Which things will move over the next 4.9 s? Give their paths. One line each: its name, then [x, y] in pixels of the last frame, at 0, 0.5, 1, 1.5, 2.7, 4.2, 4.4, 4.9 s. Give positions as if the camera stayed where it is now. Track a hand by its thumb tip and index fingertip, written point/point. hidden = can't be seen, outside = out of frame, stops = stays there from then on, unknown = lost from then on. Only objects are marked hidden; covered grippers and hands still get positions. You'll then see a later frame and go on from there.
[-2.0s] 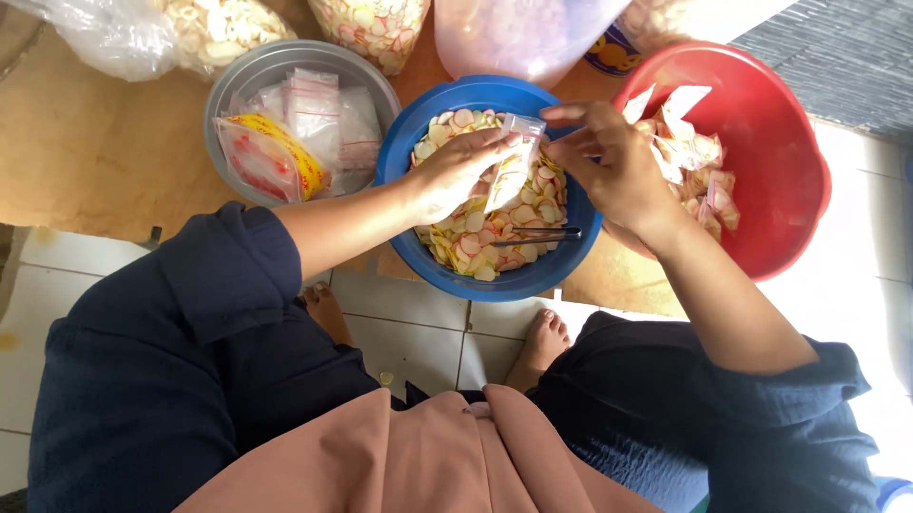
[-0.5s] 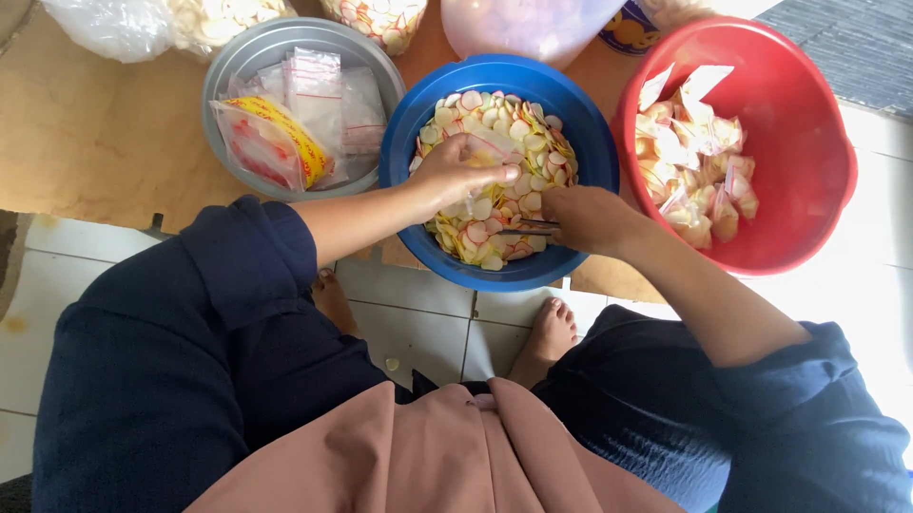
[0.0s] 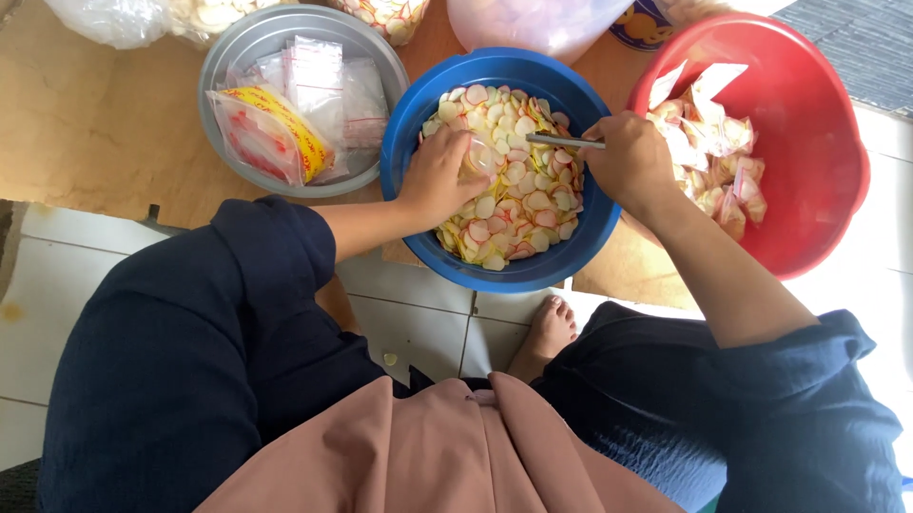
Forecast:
metal tongs: [566, 141] [562, 146] [557, 149] [561, 148] [542, 164] [562, 169] [565, 166] [547, 152]
right hand: [585, 147]/[590, 138] [581, 150]/[580, 143] [574, 157]/[571, 143] [581, 153]/[577, 141] [560, 171]/[563, 161] [573, 170]/[578, 160] [574, 167]/[581, 157] [564, 159]/[561, 150]

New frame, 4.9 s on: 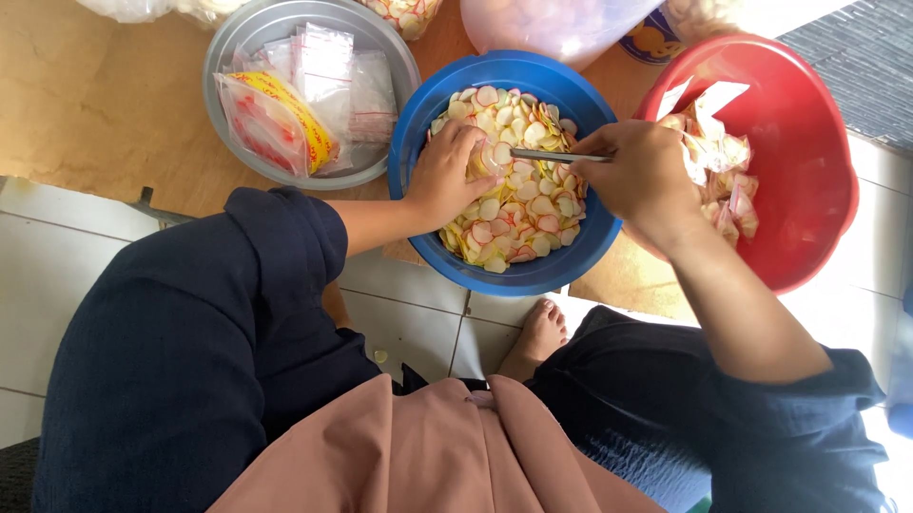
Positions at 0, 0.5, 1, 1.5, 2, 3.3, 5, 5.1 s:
metal tongs: [559, 155] [568, 158] [563, 233] stops
small clear zip bag: [484, 161] [484, 159] [512, 145] [578, 189] [656, 220] [708, 199] hidden hidden
left hand: [498, 182]/[482, 144] [499, 183]/[481, 143] [532, 158]/[520, 128] [588, 151]/[606, 161] [641, 199]/[663, 176] [708, 172]/[715, 163] unknown
right hand: [577, 164]/[574, 154] [585, 166]/[588, 151] [576, 201]/[585, 192] [607, 170]/[620, 154] [683, 223]/[703, 216] [752, 184]/[755, 189] [605, 142]/[601, 138] [577, 144]/[575, 139]

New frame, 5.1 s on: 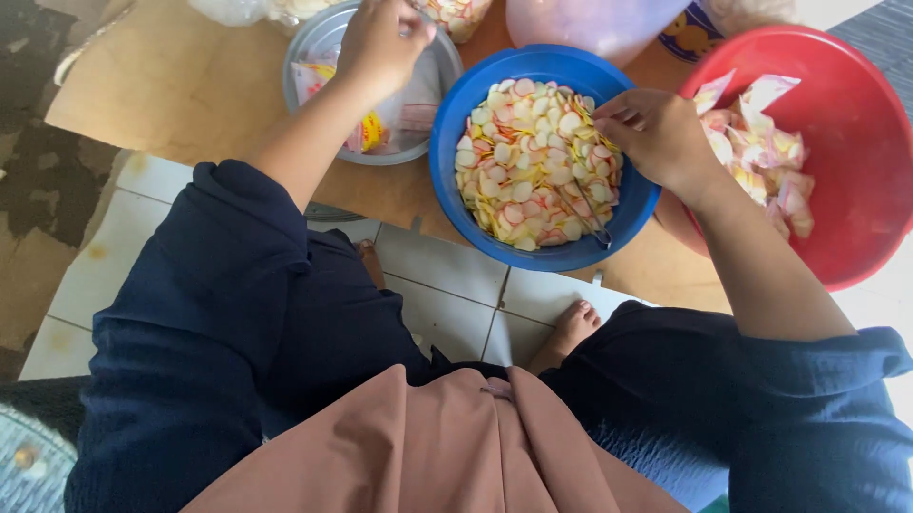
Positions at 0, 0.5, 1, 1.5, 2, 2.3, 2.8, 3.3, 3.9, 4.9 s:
metal tongs: [588, 212] [588, 212] [588, 212] [588, 212] [588, 212] [588, 212] [588, 212] [588, 212] [588, 212] [579, 160]
small clear zip bag: hidden hidden [383, 59] [523, 96] [558, 120] [560, 125] [553, 121] [550, 124] [522, 149] [522, 145]
left hand: [431, 26]/[426, 31] [390, 121]/[376, 88] [376, 68]/[370, 45] [514, 83]/[511, 79] [574, 112]/[552, 116] [554, 112]/[551, 116] [569, 149]/[566, 89] [565, 136]/[565, 99] [535, 164]/[526, 131] [538, 157]/[524, 128]
right hand: [600, 122]/[598, 118] [559, 106]/[558, 102] [567, 98]/[563, 93] [557, 90]/[546, 62] [558, 124]/[572, 131] [576, 114]/[582, 117] [573, 124]/[581, 110] [563, 124]/[560, 128] [571, 204]/[598, 188] [588, 163]/[590, 159]

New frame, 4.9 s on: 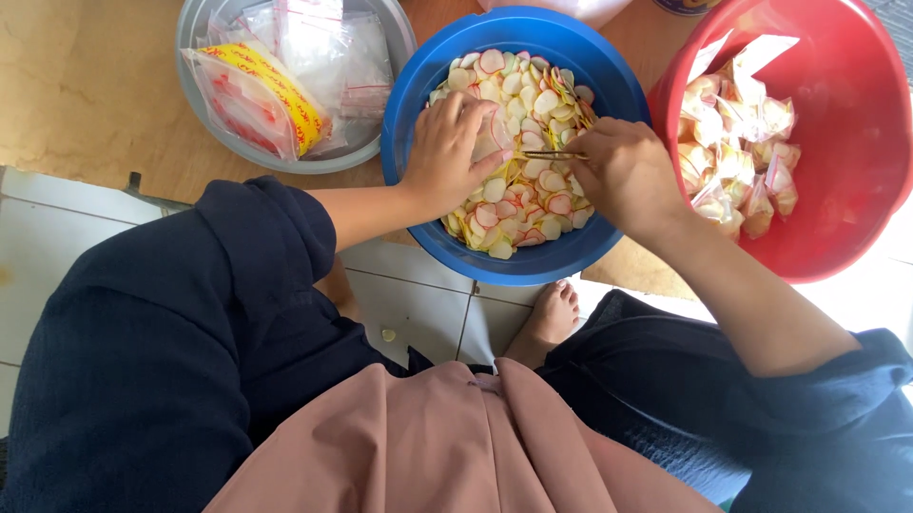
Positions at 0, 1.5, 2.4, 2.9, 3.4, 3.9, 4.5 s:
metal tongs: [559, 155] [597, 143] [603, 138] [584, 141] [600, 129] [587, 136] [586, 144]
left hand: [510, 150]/[492, 116] [513, 174]/[505, 120] stops
right hand: [569, 157]/[571, 152] [605, 145]/[611, 133] [614, 143]/[615, 135] [597, 147]/[600, 146] [630, 129]/[629, 126] [612, 141]/[612, 131] [591, 150]/[594, 141]

